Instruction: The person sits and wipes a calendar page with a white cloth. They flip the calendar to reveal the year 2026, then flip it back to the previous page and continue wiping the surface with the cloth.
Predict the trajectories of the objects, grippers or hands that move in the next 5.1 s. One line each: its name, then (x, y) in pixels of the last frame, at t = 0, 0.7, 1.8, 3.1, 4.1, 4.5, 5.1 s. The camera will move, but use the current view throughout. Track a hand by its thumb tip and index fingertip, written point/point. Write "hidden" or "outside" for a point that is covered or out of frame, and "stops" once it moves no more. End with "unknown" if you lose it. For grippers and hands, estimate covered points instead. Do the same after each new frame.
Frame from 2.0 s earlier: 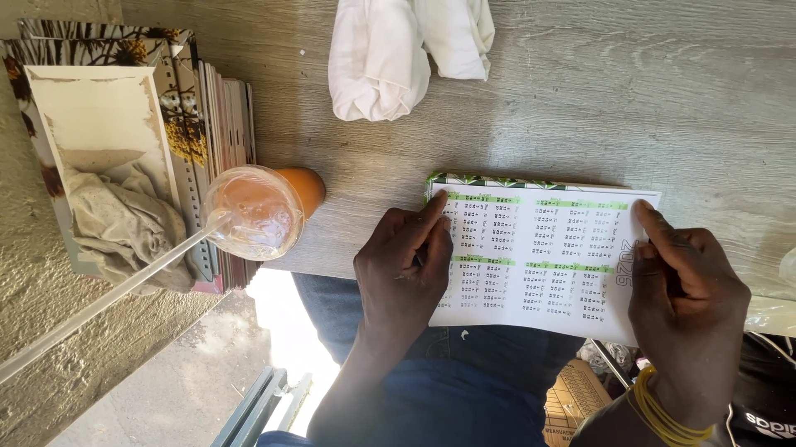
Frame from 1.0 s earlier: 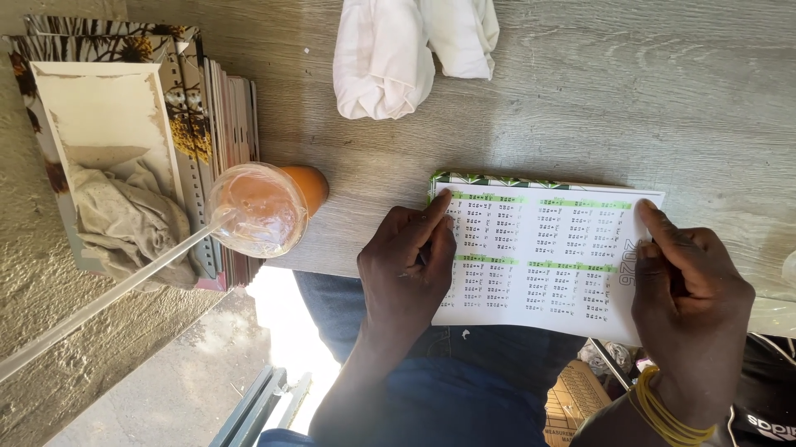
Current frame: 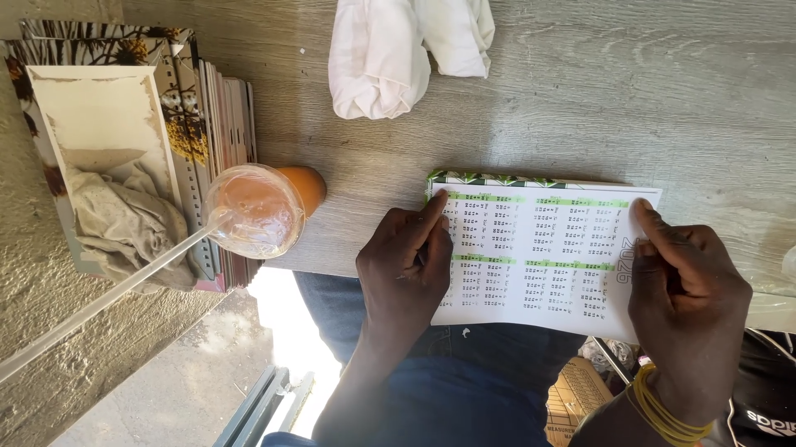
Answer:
white cloth: (400, 52) (400, 52) (400, 52) (400, 52) (400, 52) (468, 39) (430, 194)
2026 calendar page on board: (537, 257) (538, 257) (540, 255) (545, 235) (545, 243) stops
left hand: (437, 225)/(440, 195) (437, 224)/(440, 195) (437, 223)/(440, 195) (450, 227)/(447, 194) (456, 227)/(414, 170) (413, 185)/(419, 143) (307, 397)/(248, 356)
right hand: (648, 247)/(647, 206) (649, 245)/(648, 206) (649, 246)/(648, 208) (618, 379)/(614, 314) (407, 396)/(392, 370) outside/(438, 444) (769, 332)/outside

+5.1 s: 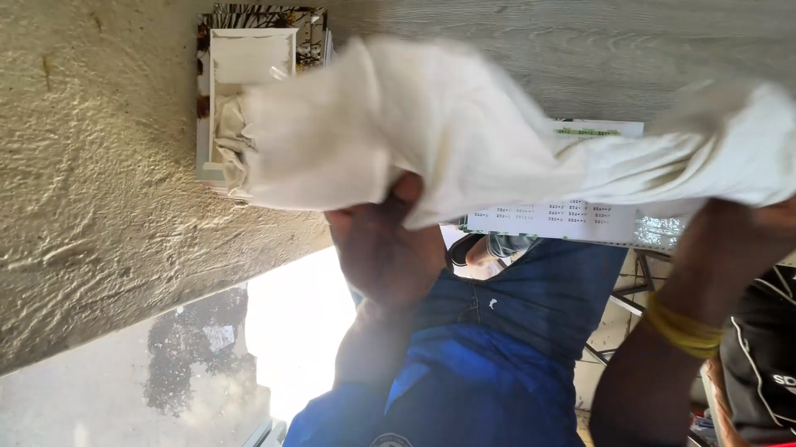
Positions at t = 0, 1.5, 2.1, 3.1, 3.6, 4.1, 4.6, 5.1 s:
white cloth: (460, 130) (568, 180) (582, 178) (586, 171) (533, 205) (527, 188) (561, 197) (548, 166)
left hand: (385, 203)/(348, 163) (561, 194)/(541, 177) (585, 183)/(563, 174) (580, 176)/(559, 174) (520, 158)/(505, 139) (505, 158)/(491, 146) (544, 201)/(518, 185) (530, 151)/(509, 120)
right hand: (703, 135)/(723, 138) (611, 128)/(623, 141) (635, 137)/(646, 148) (638, 150)/(647, 164) (602, 214)/(613, 232) (571, 224)/(583, 220) (604, 160)/(615, 172) (600, 170)/(612, 174)

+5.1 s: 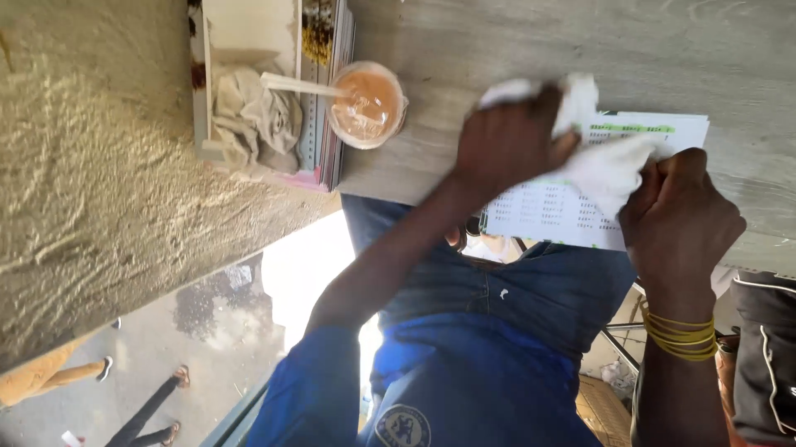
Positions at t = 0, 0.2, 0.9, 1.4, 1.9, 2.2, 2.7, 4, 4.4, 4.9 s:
white cloth: (591, 155) (609, 198) (616, 158) (593, 195) (564, 172) (544, 180) (581, 123) (503, 205) (465, 310) (510, 81)
left hand: (576, 151)/(556, 112) (588, 222)/(583, 187) (613, 161)/(582, 137) (573, 231)/(558, 204) (574, 226)/(558, 193) (575, 207)/(545, 209) (605, 183)/(601, 133) (514, 172)/(518, 171) (466, 330)/(455, 302) (525, 133)/(487, 89)
right hand: (656, 176)/(669, 183) (660, 179)/(670, 185) (645, 169)/(665, 178) (645, 178)/(657, 181) (600, 140)/(604, 141) (509, 149)/(523, 142) (596, 233)/(615, 225) (504, 247)/(511, 251) (520, 294)/(526, 277) (536, 292)/(555, 263)

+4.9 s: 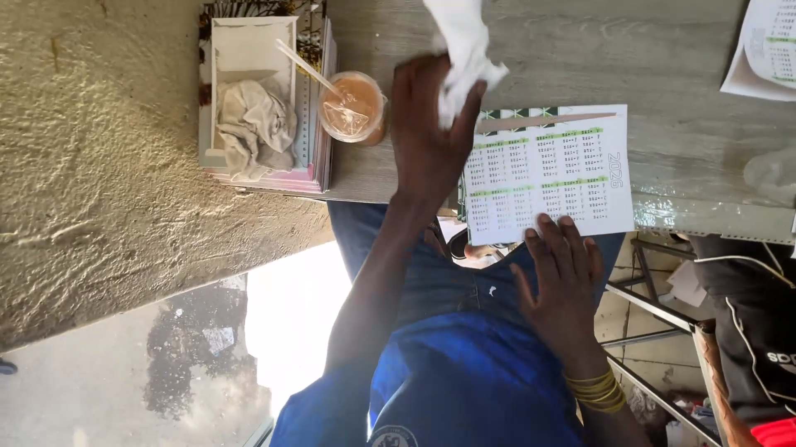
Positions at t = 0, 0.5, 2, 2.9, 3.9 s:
white cloth: (464, 50) (428, 101) stops
2026 calendar page on board: (547, 180) (549, 191) (527, 176) (527, 173) (537, 185)
left hand: (481, 97)/(448, 63) (477, 178)/(456, 167) (445, 210)/(458, 196) (444, 206)/(457, 190) (444, 219)/(457, 206)
right hand: (515, 263)/(527, 232) (598, 257)/(582, 260) (603, 188)/(613, 228) (600, 186)/(617, 230) (590, 223)/(607, 258)

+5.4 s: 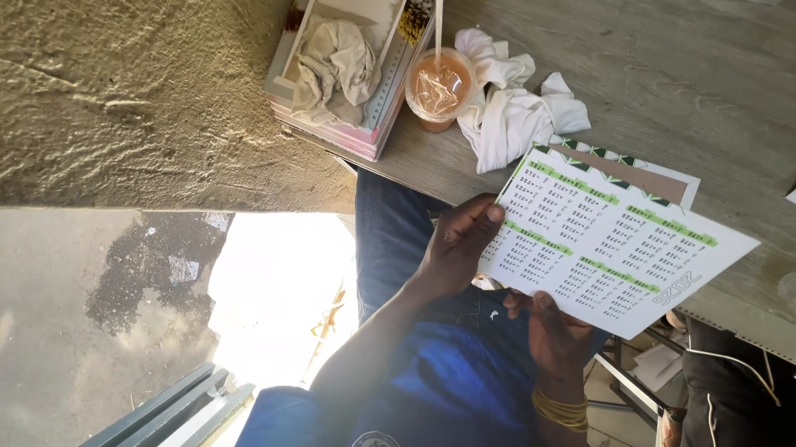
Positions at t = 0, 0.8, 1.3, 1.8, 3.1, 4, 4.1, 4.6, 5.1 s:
2026 calendar page on board: (603, 243) (584, 247) (571, 253) (586, 247) (650, 227) (657, 219) (656, 220) (635, 220) (624, 225)
left hand: (500, 210)/(514, 226) (480, 209)/(495, 217) (469, 206)/(491, 221) (478, 218)/(494, 224) (603, 219)/(559, 160) (609, 196)/(575, 158) (602, 187)/(577, 157) (570, 163)/(558, 141) (559, 177)/(543, 157)
right hand: (539, 295)/(564, 266) (522, 295)/(512, 298) (514, 307)/(508, 296) (522, 296)/(511, 303) (647, 267)/(693, 234) (662, 258)/(717, 216) (660, 257)/(718, 217) (675, 264)/(675, 260) (670, 264)/(662, 286)

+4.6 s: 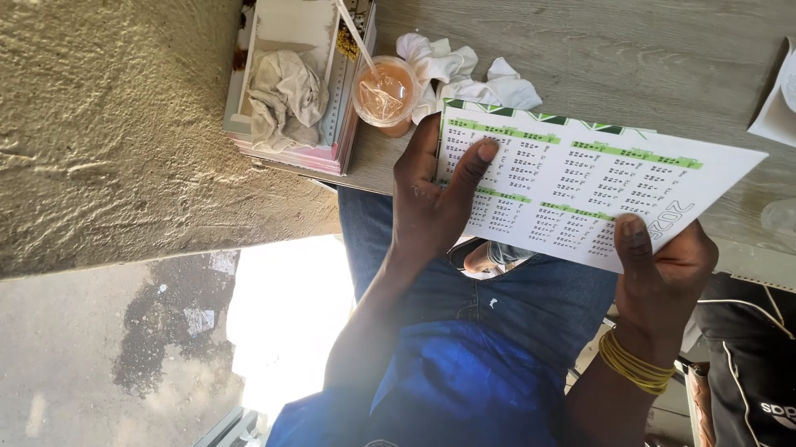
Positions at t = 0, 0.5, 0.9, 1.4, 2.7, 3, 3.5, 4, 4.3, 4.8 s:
2026 calendar page on board: (575, 184) (569, 191) (523, 272) (701, 151) hidden hidden hidden hidden hidden hidden
brown cover board with green patterned border: (562, 136) (562, 136) (562, 136) (562, 136) (597, 152) (594, 160) (593, 166) (587, 165) stops
curled calendar sheet: (777, 99) (777, 99) (777, 99) (777, 99) (777, 99) (777, 99) (777, 99) (771, 92) (789, 111) (624, 231)
left hand: (491, 144)/(482, 125) (488, 158)/(475, 143) (479, 237)/(470, 234) (563, 159)/(559, 140) (570, 181)/(571, 179) (571, 183)/(569, 178) (570, 182)/(570, 180) (571, 181)/(571, 180) (585, 180)/(599, 162) (579, 223)/(590, 231)
right hand: (627, 219)/(631, 215) (627, 220)/(628, 243) (562, 307)/(561, 300) (743, 201)/(742, 224) outside (659, 241)/(672, 226) (719, 202)/(727, 189) (759, 104)/outside outside (626, 222)/(680, 176)

